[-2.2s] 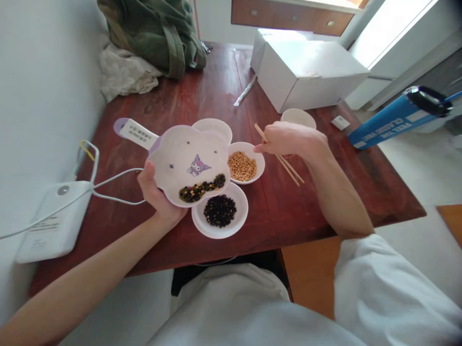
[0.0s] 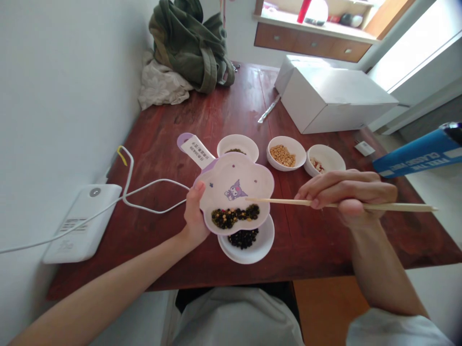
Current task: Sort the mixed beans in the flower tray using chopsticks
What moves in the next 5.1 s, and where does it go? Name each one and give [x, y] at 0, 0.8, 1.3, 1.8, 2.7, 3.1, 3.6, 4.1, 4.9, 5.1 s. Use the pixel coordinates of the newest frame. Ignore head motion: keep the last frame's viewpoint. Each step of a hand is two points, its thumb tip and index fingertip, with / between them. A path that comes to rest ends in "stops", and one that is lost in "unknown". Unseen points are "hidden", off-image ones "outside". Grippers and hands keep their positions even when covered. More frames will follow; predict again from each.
purple and white flower-shaped tray: [235, 192] [241, 190] [239, 181] [240, 190] [248, 200] [247, 201] [247, 202] [247, 201] [239, 191] [239, 193]
pair of wooden chopsticks: [339, 204] [304, 201] [291, 196] [313, 194] [322, 205] [317, 205] [318, 209] [312, 208] [324, 203] [330, 209]
left hand: [207, 174]/[219, 179] [211, 163]/[232, 163] [213, 172]/[223, 165] [203, 167]/[226, 170] [227, 177]/[236, 182] [227, 178]/[239, 181] [226, 179]/[244, 179] [224, 178]/[242, 181] [212, 180]/[224, 165] [216, 183]/[224, 161]
right hand: [349, 219]/[312, 212] [327, 199]/[293, 204] [312, 192]/[284, 198] [322, 187]/[301, 196] [323, 225]/[303, 216] [322, 218]/[305, 217] [319, 227]/[303, 220] [319, 221]/[301, 219] [339, 213]/[313, 208] [323, 218]/[307, 213]

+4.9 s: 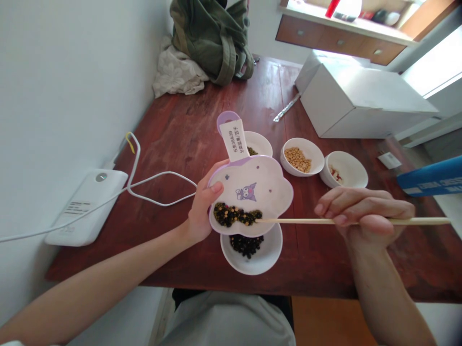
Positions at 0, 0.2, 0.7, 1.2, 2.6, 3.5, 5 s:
pair of wooden chopsticks: [350, 221] [360, 231] [359, 199] [343, 194] [346, 187] [343, 191] [335, 189]
right hand: [372, 237]/[334, 224] [351, 241]/[328, 230] [301, 215]/[316, 221] [326, 229]/[315, 224] [312, 202]/[314, 207] [302, 206]/[312, 211] [303, 195]/[308, 207]

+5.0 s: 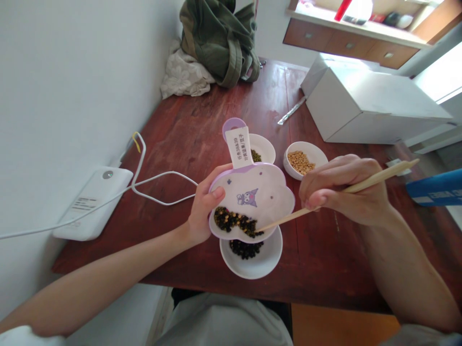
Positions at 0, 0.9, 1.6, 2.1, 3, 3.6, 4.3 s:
purple and white flower-shaped tray: [250, 200] [245, 194] [243, 189] [251, 198] stops
pair of wooden chopsticks: [337, 196] [340, 192] [339, 197] [316, 238] [307, 230] stops
left hand: [225, 184]/[241, 171] [213, 180]/[230, 165] [207, 177]/[223, 174] [217, 187]/[227, 176] [221, 190]/[232, 175] [219, 188]/[232, 172] [216, 187]/[229, 169]
right hand: [303, 201]/[309, 213] [306, 190]/[312, 208] [332, 184]/[313, 205] [316, 243]/[296, 239] [315, 229]/[296, 232] [318, 227]/[297, 230] [320, 238]/[296, 234]

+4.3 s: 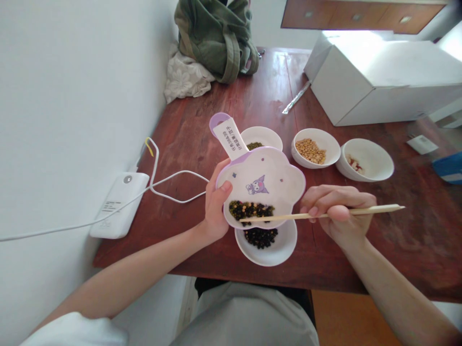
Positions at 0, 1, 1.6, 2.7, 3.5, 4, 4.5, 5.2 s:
pair of wooden chopsticks: [321, 214] [324, 213] [307, 212] [299, 207] [321, 207] [320, 210] [324, 212] [333, 211]
left hand: [225, 180]/[236, 162] [220, 178]/[229, 166] [216, 179]/[230, 165] [219, 181]/[225, 167] [223, 181]/[233, 166] [225, 181]/[235, 165] [224, 185]/[236, 166] [219, 180]/[232, 163]
right hand: [334, 219]/[309, 219] [332, 208]/[312, 214] [307, 202]/[294, 216] [314, 189]/[299, 208] [322, 196]/[310, 211] [334, 198]/[313, 212] [330, 204]/[312, 215] [338, 199]/[320, 213]

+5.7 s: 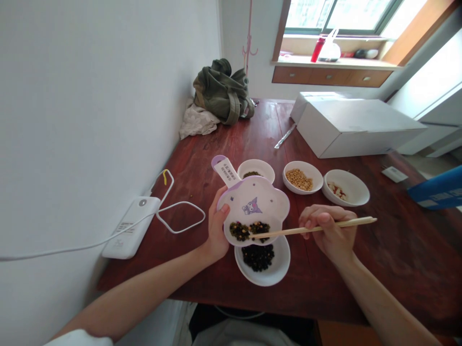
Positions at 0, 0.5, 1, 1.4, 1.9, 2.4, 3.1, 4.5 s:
pair of wooden chopsticks: [313, 229] [307, 232] [300, 233] [294, 232] [300, 229] [308, 229] [299, 230] [329, 229]
right hand: [317, 214]/[307, 231] [313, 226]/[300, 235] [302, 225]/[294, 235] [300, 224]/[291, 234] [304, 217]/[295, 231] [304, 216]/[298, 230] [302, 218]/[294, 231] [327, 219]/[318, 233]

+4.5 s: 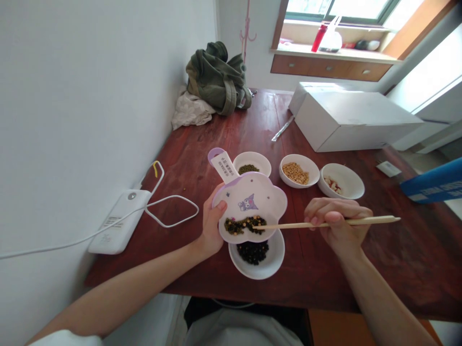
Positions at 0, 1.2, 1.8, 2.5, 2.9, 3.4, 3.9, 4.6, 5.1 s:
pair of wooden chopsticks: [325, 224] [331, 234] [330, 228] [326, 225] [325, 224] [336, 225] [346, 238] [333, 231] [330, 229]
right hand: [324, 214]/[313, 228] [320, 222]/[310, 238] [328, 211]/[316, 232] [327, 206]/[315, 228] [336, 204]/[318, 227] [335, 211]/[318, 227] [337, 236]/[323, 238] [324, 218]/[315, 236] [321, 217]/[312, 234]

